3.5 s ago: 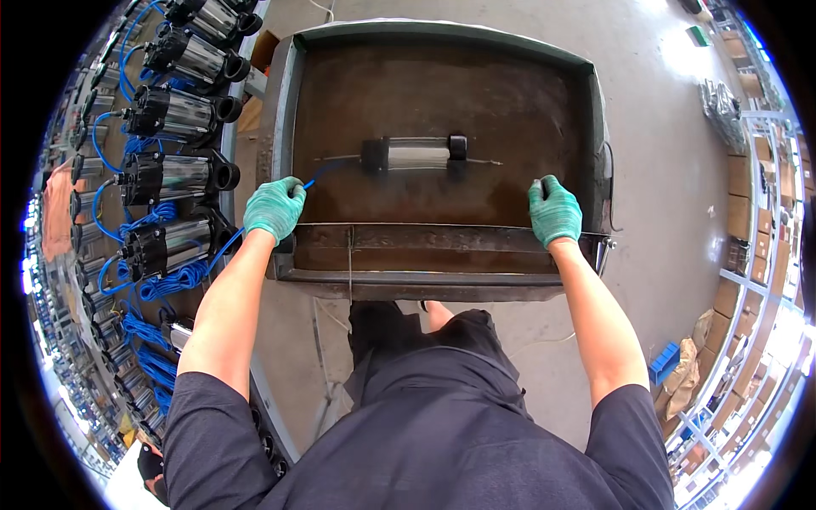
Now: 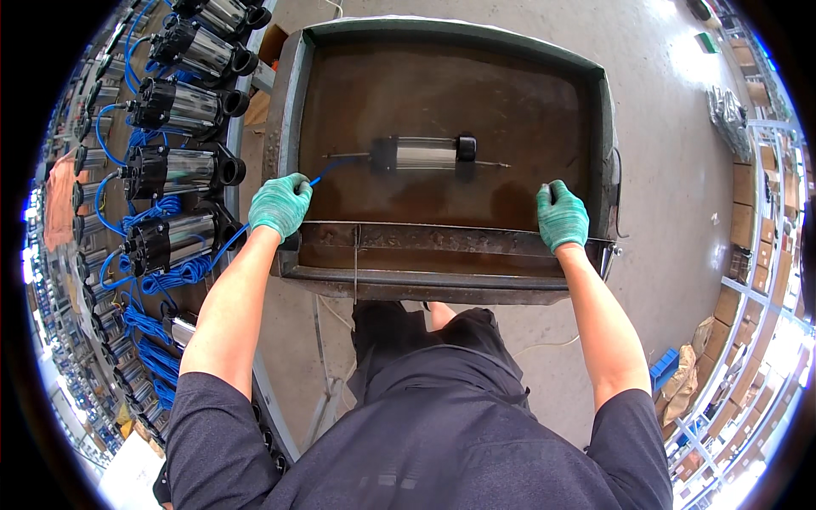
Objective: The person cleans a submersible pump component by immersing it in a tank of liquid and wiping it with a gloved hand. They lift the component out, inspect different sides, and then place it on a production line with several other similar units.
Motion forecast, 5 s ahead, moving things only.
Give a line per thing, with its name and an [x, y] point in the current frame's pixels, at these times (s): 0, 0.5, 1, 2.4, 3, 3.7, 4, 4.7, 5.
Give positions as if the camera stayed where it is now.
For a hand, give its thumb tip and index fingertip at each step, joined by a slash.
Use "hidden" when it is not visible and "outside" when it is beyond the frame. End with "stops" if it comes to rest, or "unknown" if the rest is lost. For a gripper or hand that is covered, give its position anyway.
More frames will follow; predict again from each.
steel and black submersible pump with blue cable: [423, 154] [424, 154] hidden [424, 153] [436, 150] [448, 161] [441, 166] [426, 176] [427, 177]

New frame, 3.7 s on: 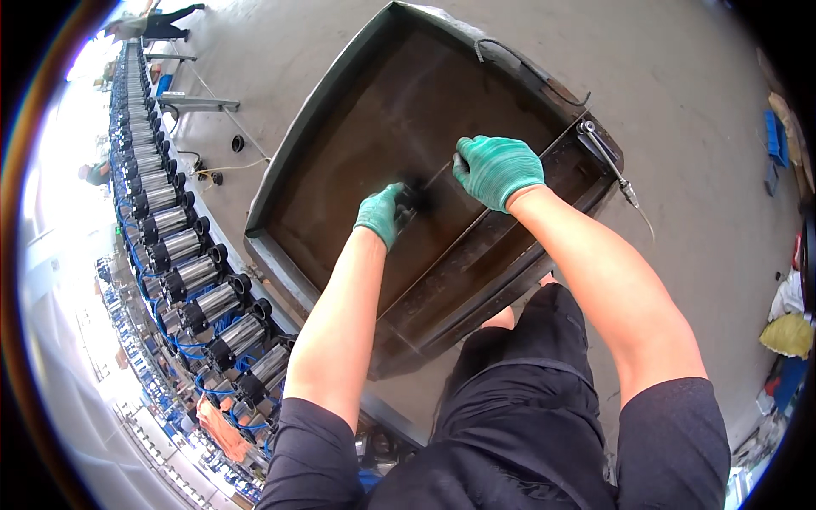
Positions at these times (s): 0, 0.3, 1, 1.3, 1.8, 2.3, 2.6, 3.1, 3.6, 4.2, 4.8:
steel and black submersible pump with blue cable: [403, 208] [404, 215] [400, 235] [402, 235] [379, 251] [348, 345] [404, 352] [433, 324] [434, 313] [431, 324] [433, 322]
short metal T-handle test rod: [350, 269] [350, 269] [350, 269] [350, 269] [350, 269] [350, 269] [350, 269] [350, 269] [394, 329] [394, 341] [394, 341]
metal T-handle test rod with air nipple: [440, 173] [440, 173] [440, 173] [440, 173] [440, 173] [424, 266] [487, 266] [506, 250] hidden hidden hidden
left hand: [400, 182]/[399, 190] [398, 200]/[389, 207] [395, 241]/[381, 244] [397, 242]/[384, 246] [376, 260]/[358, 268] [372, 337]/[348, 353] [452, 325]/[425, 334] [414, 332]/[396, 328] [369, 346]/[379, 343] [386, 366]/[377, 352] [379, 356]/[379, 350]
right hand: [460, 156]/[472, 157] [460, 157]/[471, 157] [458, 158]/[471, 159] [459, 157]/[473, 157] [458, 162]/[473, 158] [436, 299]/[417, 282] [494, 289]/[477, 281] [507, 271]/[496, 253] [443, 291]/[433, 279] [448, 289]/[440, 280] [448, 289]/[441, 280]

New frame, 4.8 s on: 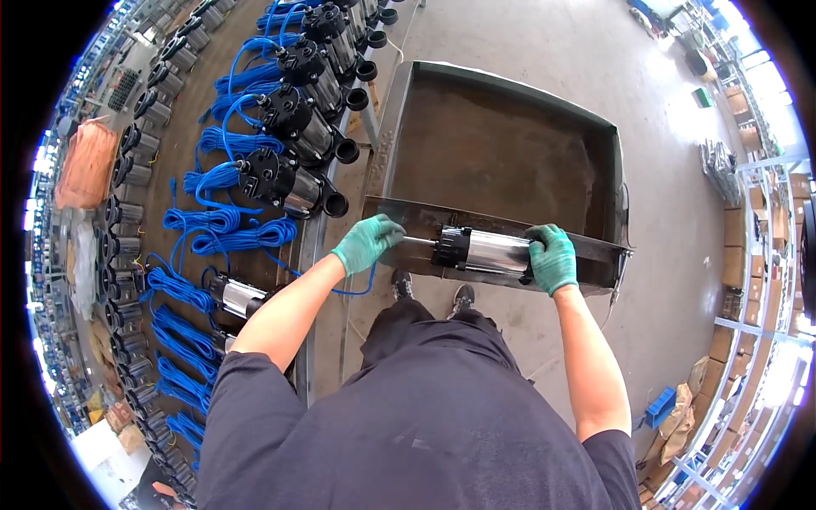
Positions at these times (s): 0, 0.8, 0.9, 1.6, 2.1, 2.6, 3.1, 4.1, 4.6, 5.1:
steel and black submersible pump with blue cable: [493, 251] [493, 251] [492, 251] [492, 251] [490, 251] [481, 247] [477, 245] [481, 246] [484, 247] [477, 245]
short metal T-handle test rod: [414, 240] [411, 239] [410, 241] [397, 225] [383, 213] stops
metal T-handle test rod with air nipple: hidden hidden hidden hidden hidden [545, 266] [547, 261] [557, 270] [556, 271] [622, 268]
left hand: [399, 236]/[401, 232] [398, 228]/[400, 229] [396, 236]/[399, 228] [377, 218]/[379, 236] [417, 242]/[410, 227] [445, 268]/[433, 233] [446, 266]/[430, 231] [447, 265]/[433, 230] [361, 251]/[348, 247] [384, 239]/[383, 249]
right hand: [535, 242]/[531, 235] [535, 243]/[531, 235] [535, 242]/[530, 235] [533, 242]/[529, 234] [554, 224]/[547, 219] [546, 262]/[541, 280] [548, 260]/[539, 255] [558, 256]/[546, 252] [549, 269]/[543, 259] [615, 275]/[619, 270]

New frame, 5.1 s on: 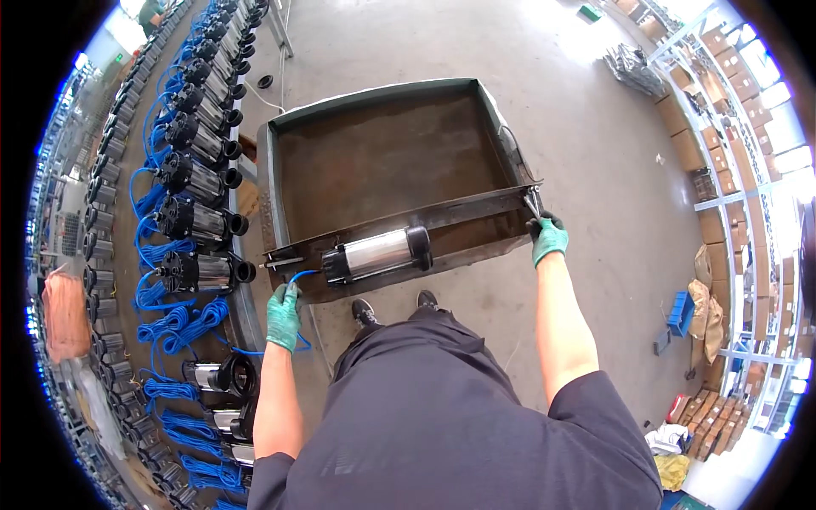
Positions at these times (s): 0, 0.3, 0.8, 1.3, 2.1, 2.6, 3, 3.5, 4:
steel and black submersible pump with blue cable: [376, 254] [397, 246] [438, 227] [432, 231] [392, 244] [381, 248] [338, 272] [252, 308] [207, 327]
left hand: [293, 284]/[297, 293] [304, 276]/[306, 285] [356, 257]/[353, 250] [356, 258]/[356, 252] [261, 271]/[261, 272] [249, 301]/[252, 300] [226, 316]/[228, 300] [179, 350]/[181, 349] [162, 338]/[155, 334]
right hand: [538, 216]/[540, 210] [536, 217]/[538, 213] [476, 220]/[481, 220] [462, 232]/[466, 230] [443, 230]/[433, 215] [413, 227]/[407, 208] [345, 265]/[344, 251] [242, 308]/[251, 295] [205, 317]/[218, 309]

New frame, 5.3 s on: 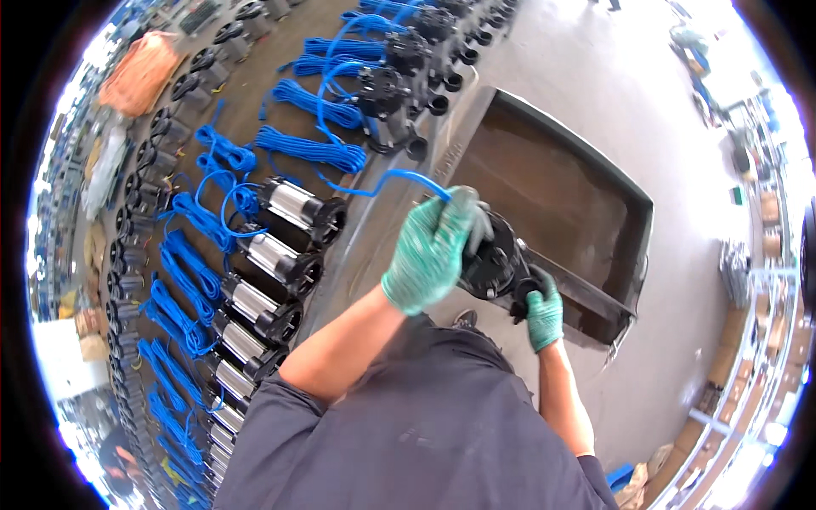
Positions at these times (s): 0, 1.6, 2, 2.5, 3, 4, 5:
steel and black submersible pump with blue cable: [495, 259] [499, 267] [496, 266] [495, 265] [493, 266] [510, 273] [499, 269]
metal T-handle test rod with air nipple: hidden [615, 335] [567, 314] [557, 305] [566, 313] [558, 309] [568, 315]
left hand: [464, 192]/[470, 241] [472, 274]/[459, 247] [473, 273]/[458, 243] [471, 274]/[457, 241] [470, 274]/[454, 241] [481, 273]/[465, 245] [472, 273]/[462, 249]
right hand: [528, 291]/[526, 268] [604, 335]/[606, 337] [568, 317]/[565, 312] [563, 299]/[560, 303] [572, 305]/[554, 314] [566, 293]/[552, 304] [566, 322]/[569, 306]

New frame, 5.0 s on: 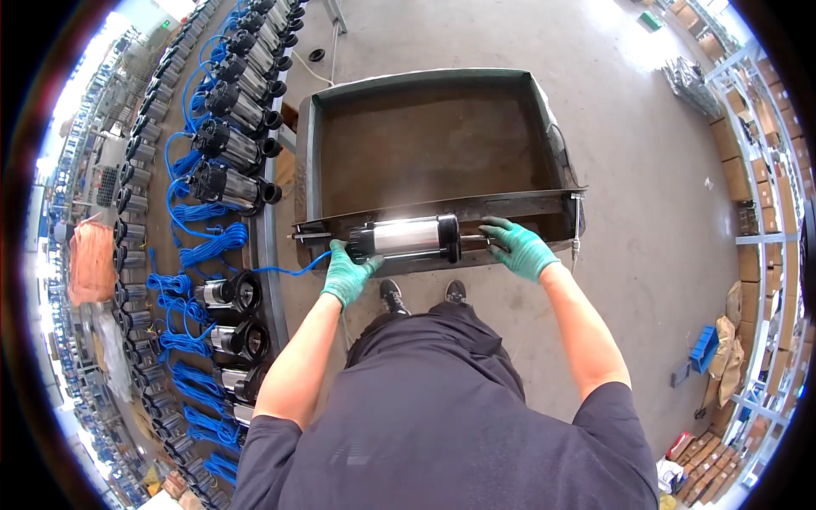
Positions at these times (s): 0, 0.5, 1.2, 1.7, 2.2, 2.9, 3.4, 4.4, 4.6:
metal air chuck with hose: [576, 223] [576, 223] [576, 223] [575, 223] [526, 269] [508, 265] [517, 262] [560, 223] [560, 223]
left hand: [376, 258]/[356, 244] [376, 260]/[354, 242] [375, 257]/[349, 240] [375, 260]/[348, 241] [372, 256]/[347, 243] [374, 256]/[350, 245] [373, 255]/[349, 244] [338, 247]/[330, 246] [337, 253]/[332, 252]
right hand: [491, 244]/[485, 227] [479, 240]/[481, 224] [484, 226]/[487, 226] [572, 198]/[584, 202] [509, 230]/[508, 228] [502, 224]/[497, 231] [514, 230]/[512, 226] [456, 190]/[463, 183] [430, 196]/[439, 192]

